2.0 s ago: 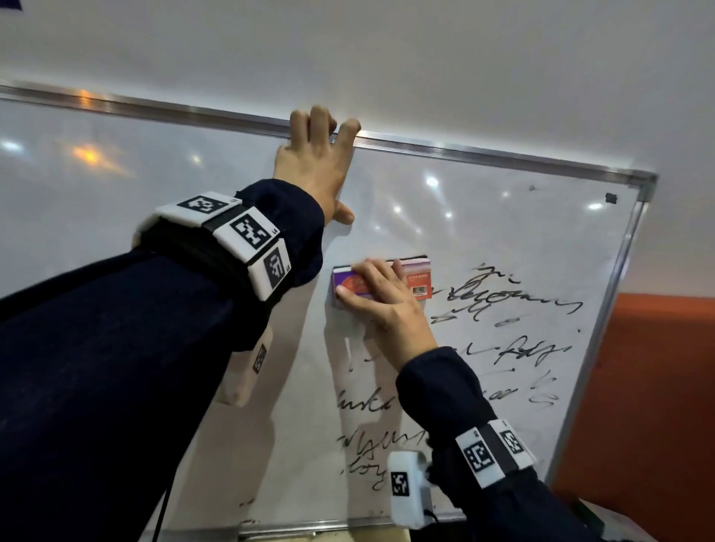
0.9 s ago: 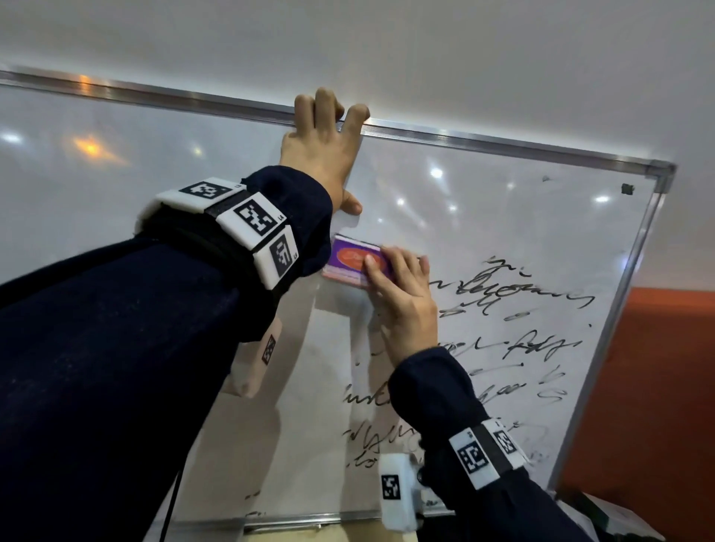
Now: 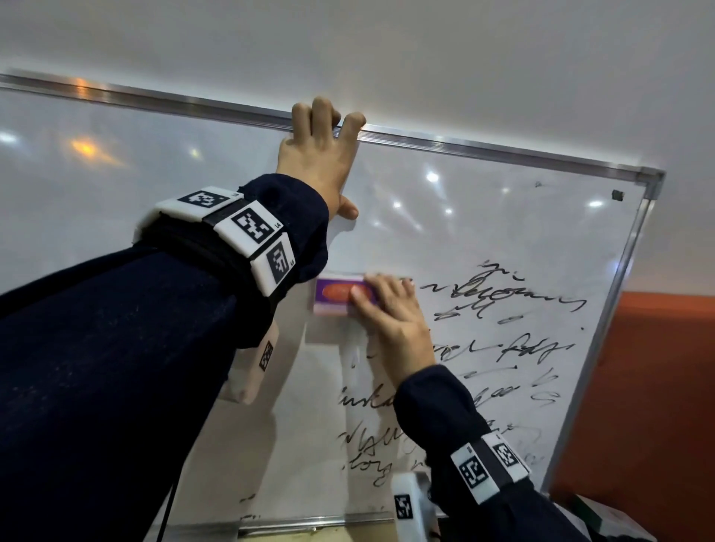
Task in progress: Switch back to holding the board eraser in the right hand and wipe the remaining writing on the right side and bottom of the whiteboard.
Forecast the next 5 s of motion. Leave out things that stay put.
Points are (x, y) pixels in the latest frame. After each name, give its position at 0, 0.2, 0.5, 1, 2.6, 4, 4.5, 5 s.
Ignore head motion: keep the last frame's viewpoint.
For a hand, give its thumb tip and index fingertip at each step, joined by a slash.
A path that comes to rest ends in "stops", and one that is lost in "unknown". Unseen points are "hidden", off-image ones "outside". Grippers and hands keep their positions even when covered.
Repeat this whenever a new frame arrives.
purple and orange board eraser: (362, 296) (358, 278) (374, 290) (361, 316) (335, 338) (356, 380) (393, 392) (367, 384)
left hand: (355, 216)/(350, 129) (354, 215)/(349, 129) (356, 216)/(350, 129) (354, 216)/(348, 129) (299, 317)/(308, 191) (292, 305)/(300, 230) (309, 360)/(304, 306) (308, 360)/(306, 310)
right hand: (371, 308)/(363, 278) (359, 308)/(350, 278) (380, 309)/(373, 281) (374, 341)/(362, 304) (355, 361)/(347, 332) (345, 408)/(383, 380) (365, 413)/(403, 395) (335, 410)/(373, 389)

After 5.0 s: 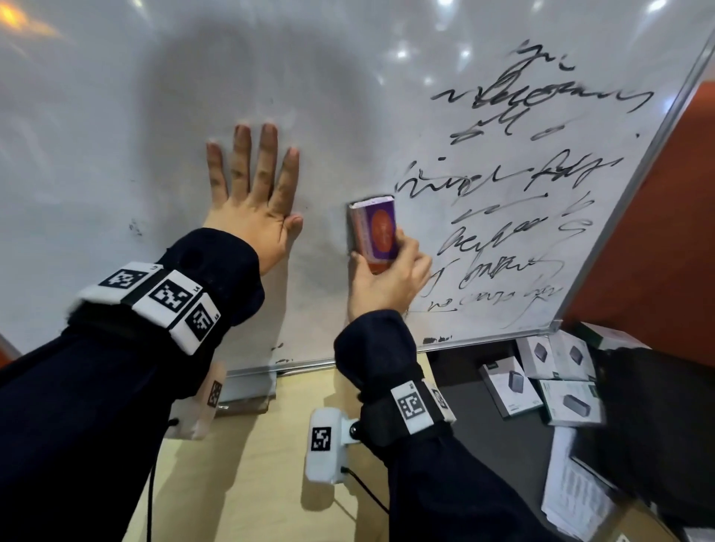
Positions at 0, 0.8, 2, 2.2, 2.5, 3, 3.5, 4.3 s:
purple and orange board eraser: (375, 232) (396, 228) (415, 239) (369, 272) (359, 269) (337, 277) (356, 288) (340, 263)
right hand: (345, 262)/(382, 237) (366, 257)/(403, 236) (371, 258)/(413, 245) (354, 290)/(391, 272) (338, 288)/(373, 272) (329, 300)/(360, 282) (338, 306)/(368, 289) (333, 289)/(357, 264)

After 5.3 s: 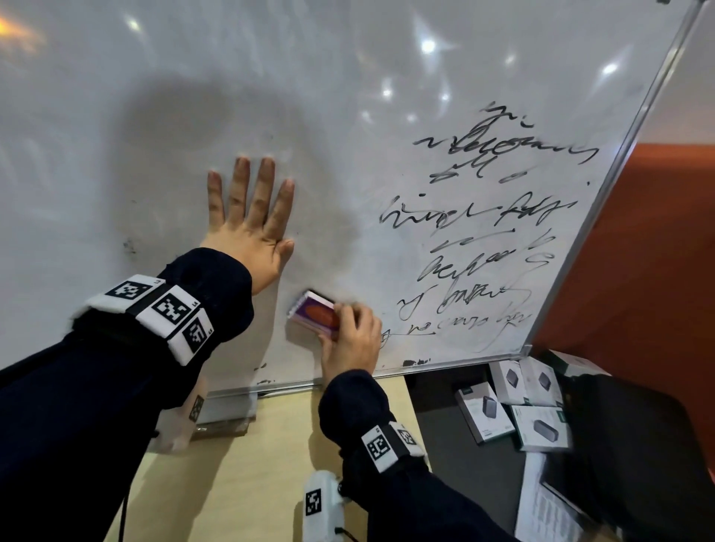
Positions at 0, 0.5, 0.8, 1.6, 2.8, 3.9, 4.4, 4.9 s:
purple and orange board eraser: (325, 318) (333, 325) (362, 304) (379, 322) (429, 319) (438, 337) (447, 322) (447, 327)
left hand: (293, 237)/(287, 176) (293, 238)/(288, 179) (292, 237)/(287, 178) (295, 236)/(286, 178) (352, 306)/(345, 176) (351, 301)/(345, 180) (348, 301)/(346, 183) (342, 281)/(346, 180)
right hand: (322, 340)/(339, 311) (333, 351)/(357, 324) (346, 326)/(377, 307) (360, 336)/(389, 323) (408, 320)/(432, 323) (434, 324)/(438, 343) (442, 317)/(443, 332) (441, 324)/(445, 336)

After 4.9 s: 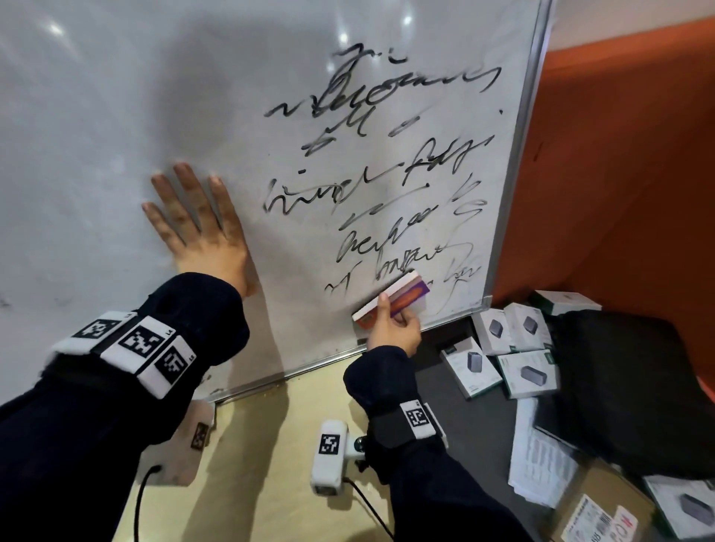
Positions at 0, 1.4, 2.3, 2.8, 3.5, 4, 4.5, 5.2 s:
purple and orange board eraser: (391, 301) (423, 297) (448, 301) (457, 306) (454, 308) (456, 304) (455, 275) (424, 262)
left hand: (253, 281)/(210, 176) (207, 255)/(208, 173) (215, 258)/(207, 174) stops
right hand: (382, 300)/(393, 310) (420, 296)/(425, 307) (445, 289)/(447, 308) (456, 291)/(455, 308) (454, 292)/(439, 315) (457, 286)/(451, 306) (450, 267)/(455, 280) (411, 273)/(433, 274)

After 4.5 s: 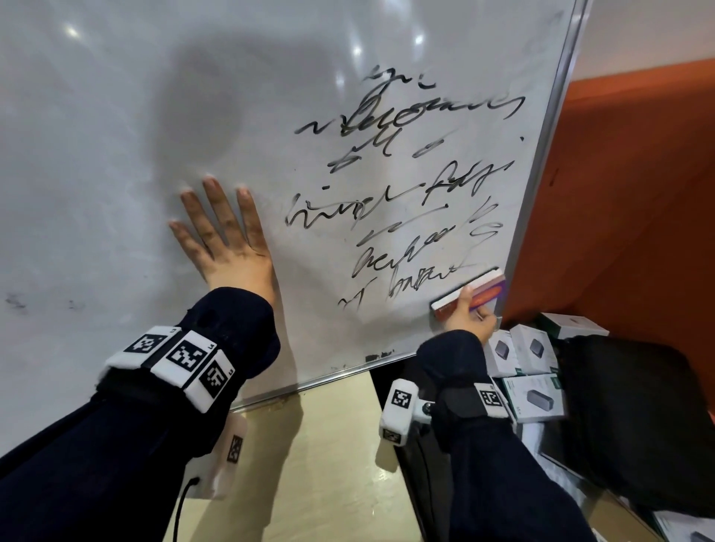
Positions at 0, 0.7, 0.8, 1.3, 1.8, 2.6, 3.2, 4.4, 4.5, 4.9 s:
purple and orange board eraser: (468, 295) (438, 281) (452, 304) (477, 292) (463, 281) (440, 304) (428, 280) (430, 303) (428, 276) (422, 304)
right hand: (464, 287)/(468, 301) (425, 291)/(447, 294) (439, 300)/(454, 308) (466, 284)/(478, 294) (451, 278)/(467, 286) (427, 300)/(442, 306) (418, 274)/(423, 294) (419, 297)/(427, 309) (414, 276)/(426, 288) (409, 291)/(416, 307)

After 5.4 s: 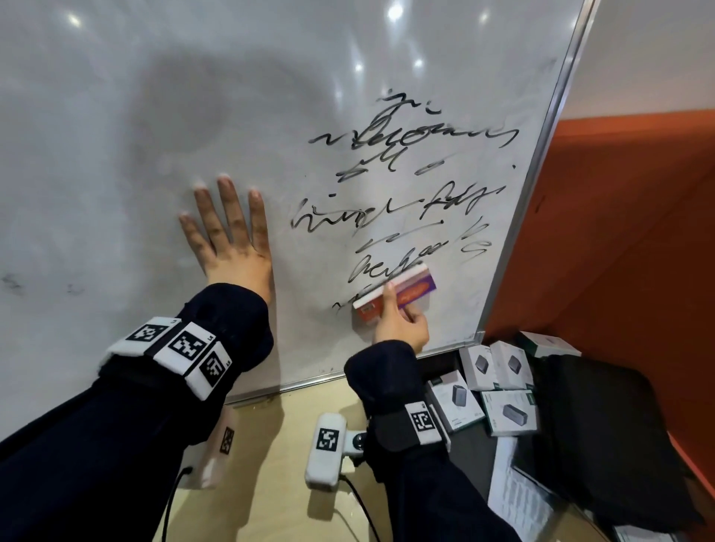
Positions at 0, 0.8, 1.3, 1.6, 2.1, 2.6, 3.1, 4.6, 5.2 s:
purple and orange board eraser: (394, 293) (379, 319) (379, 311) (336, 331) (342, 327) (355, 326) (349, 326) (484, 274) (466, 249)
left hand: (231, 267)/(247, 187) (229, 267)/(246, 187) (227, 265)/(244, 188) (226, 266)/(245, 187) (227, 264)/(245, 188) (222, 266)/(246, 187) (223, 267)/(247, 189) (252, 218)/(275, 126) (263, 230)/(277, 126)
right hand: (384, 285)/(392, 303) (370, 309)/(377, 328) (364, 301)/(378, 318) (321, 323)/(343, 336) (334, 317)/(354, 331) (342, 314)/(355, 334) (352, 313)/(353, 337) (469, 274)/(497, 269) (448, 262)/(478, 243)

